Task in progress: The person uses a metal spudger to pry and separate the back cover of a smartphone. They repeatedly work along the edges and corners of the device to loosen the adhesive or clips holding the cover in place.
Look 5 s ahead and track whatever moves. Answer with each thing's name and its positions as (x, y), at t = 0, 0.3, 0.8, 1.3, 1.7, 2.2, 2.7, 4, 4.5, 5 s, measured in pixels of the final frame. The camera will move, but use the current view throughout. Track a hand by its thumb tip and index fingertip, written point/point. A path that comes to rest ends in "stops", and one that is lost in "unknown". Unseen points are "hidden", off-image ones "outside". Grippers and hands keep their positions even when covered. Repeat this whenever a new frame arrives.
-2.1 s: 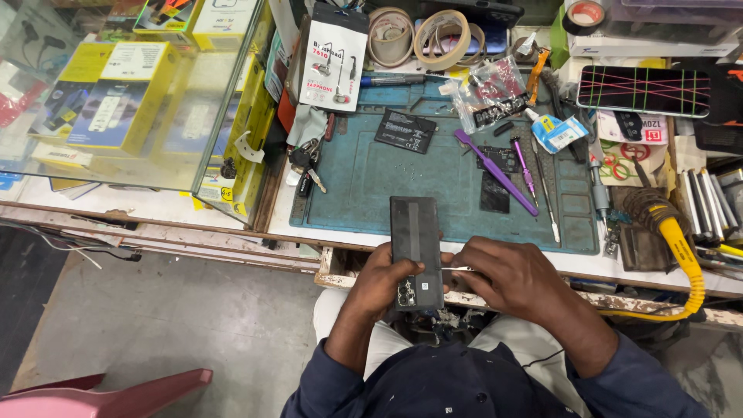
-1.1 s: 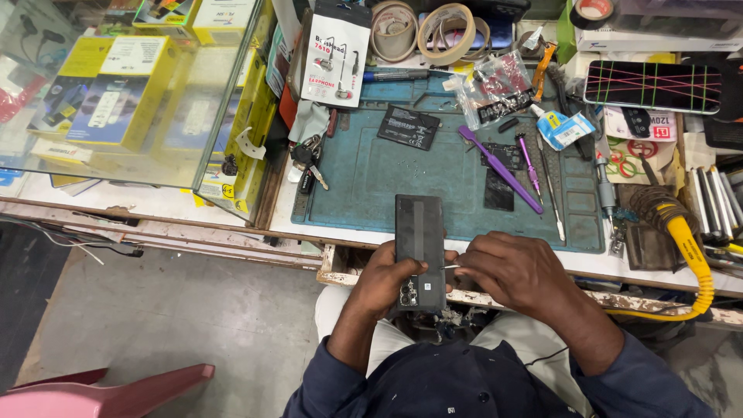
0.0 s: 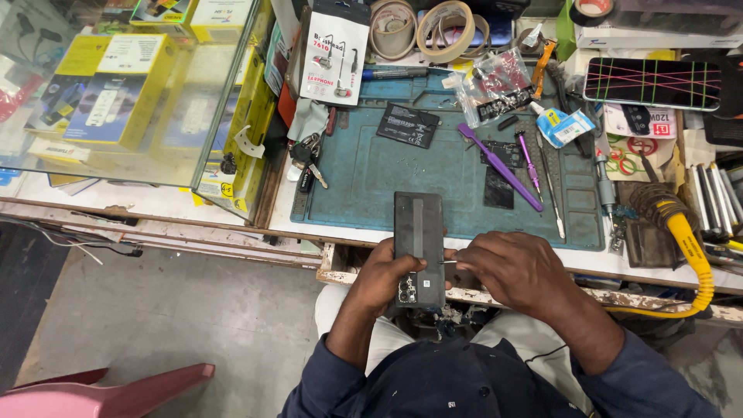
right hand: (466, 272)/(453, 254) (462, 277)/(456, 256) (465, 271)/(452, 253) (466, 270)/(464, 258) (465, 270)/(463, 256) (462, 270)/(467, 255) (465, 267)/(466, 256) (464, 267)/(456, 253) (468, 268)/(468, 257) (464, 267)/(464, 254)

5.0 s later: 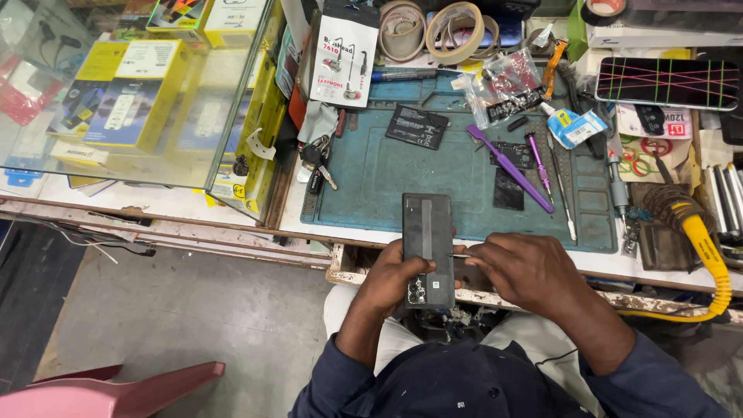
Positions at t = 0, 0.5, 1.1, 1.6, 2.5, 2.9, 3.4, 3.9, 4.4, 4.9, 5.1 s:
silver tweezers: (466, 255) (469, 256) (471, 256) (470, 256) (467, 252) (465, 256) (471, 255) (467, 254) (466, 255) (465, 247) (492, 230)
right hand: (474, 267)/(474, 254) (476, 266)/(482, 256) (472, 269)/(480, 255) (473, 265)/(474, 256) (475, 261)/(478, 256) (476, 265)/(472, 252) (480, 265)/(476, 252) (478, 265)/(472, 254) (485, 267)/(475, 255) (480, 253)/(474, 245) (501, 235)/(495, 226)

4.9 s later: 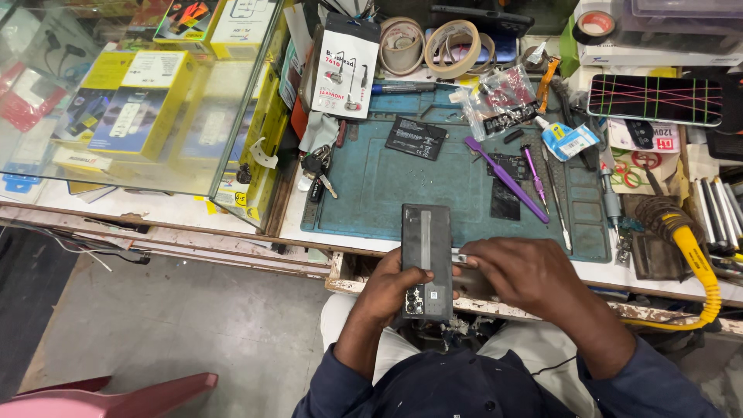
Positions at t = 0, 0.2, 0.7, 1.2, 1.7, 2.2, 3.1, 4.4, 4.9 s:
dark grey smartphone: (427, 261) (426, 262) (429, 261) (425, 258) (417, 253) (415, 247) (411, 248) (434, 246) (435, 244)
metal spudger: (556, 197) (556, 197) (556, 197) (556, 197) (556, 197) (556, 197) (575, 186) (515, 226) (510, 210)
silver tweezers: (462, 255) (488, 239) (523, 226) (557, 213) (591, 200) (567, 209) hidden (585, 230) (585, 230)
left hand: (424, 276)/(445, 252) (426, 276)/(443, 251) (426, 278)/(445, 250) (425, 271)/(442, 245) (417, 255)/(426, 248) (421, 256)/(427, 250) (414, 254)/(402, 220) (469, 289)/(438, 233) (457, 279)/(430, 225)
right hand: (476, 261)/(470, 253) (497, 244)/(491, 235) (528, 218)/(525, 213) (550, 222)/(557, 217) (592, 211)/(597, 170) (567, 216)/(573, 207) (557, 217)/(575, 216) (479, 237)/(479, 226) (476, 237)/(477, 227)

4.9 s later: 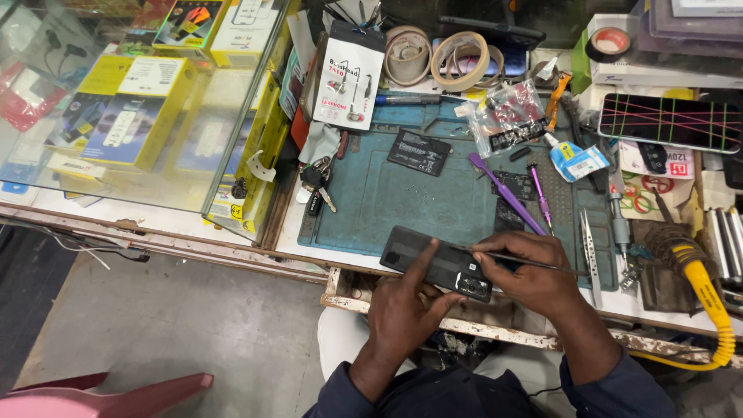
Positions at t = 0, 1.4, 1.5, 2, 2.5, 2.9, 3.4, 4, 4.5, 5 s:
left hand: (459, 301)/(433, 244) (454, 292)/(438, 245) (454, 292)/(438, 245) (449, 291)/(437, 244) stops

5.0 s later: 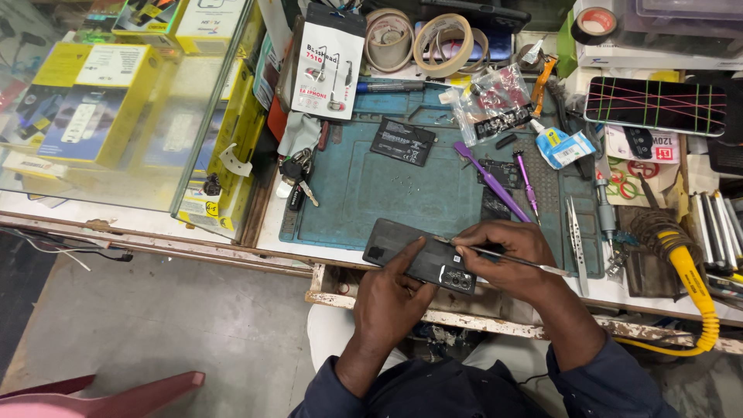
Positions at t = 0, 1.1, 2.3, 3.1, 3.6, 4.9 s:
dark grey smartphone: (420, 257) (422, 257) (421, 256) (422, 258) (421, 257) (400, 256)
metal spudger: (503, 255) (501, 260) (496, 256) (496, 253) (500, 255) (587, 189)
left hand: (432, 286)/(419, 236) (433, 287)/(422, 237) (434, 287)/(423, 235) (435, 286)/(422, 238) (433, 287)/(422, 238) (416, 275)/(407, 276)
right hand: (458, 253)/(462, 245) (459, 257)/(461, 247) (458, 254)/(458, 245) (456, 250)/(457, 242) (458, 250)/(462, 244) (564, 172)/(552, 194)

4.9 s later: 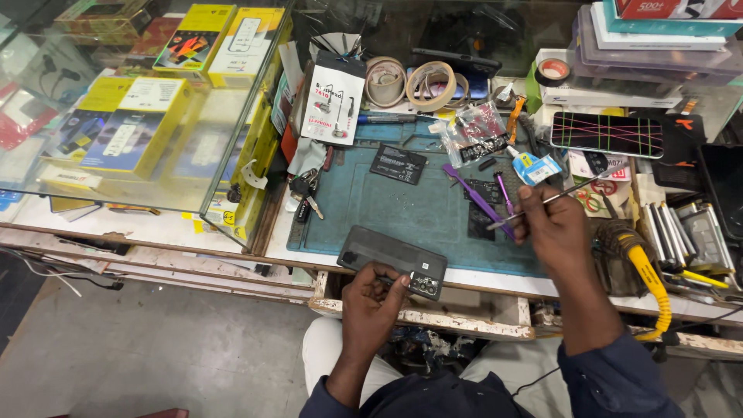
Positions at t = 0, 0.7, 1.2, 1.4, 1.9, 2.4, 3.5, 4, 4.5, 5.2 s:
metal spudger: (546, 201) (548, 226) (567, 235) (579, 233) (549, 230) (557, 235) (548, 235) (549, 231) (583, 253) (587, 287)
right hand: (526, 187)/(519, 207) (526, 214)/(514, 236) (550, 219)/(534, 239) (571, 217)/(549, 236) (556, 209)/(537, 230) (545, 220)/(531, 242) (529, 229)/(521, 257) (527, 226)/(519, 253) (564, 239)/(551, 266) (553, 273)/(548, 284)

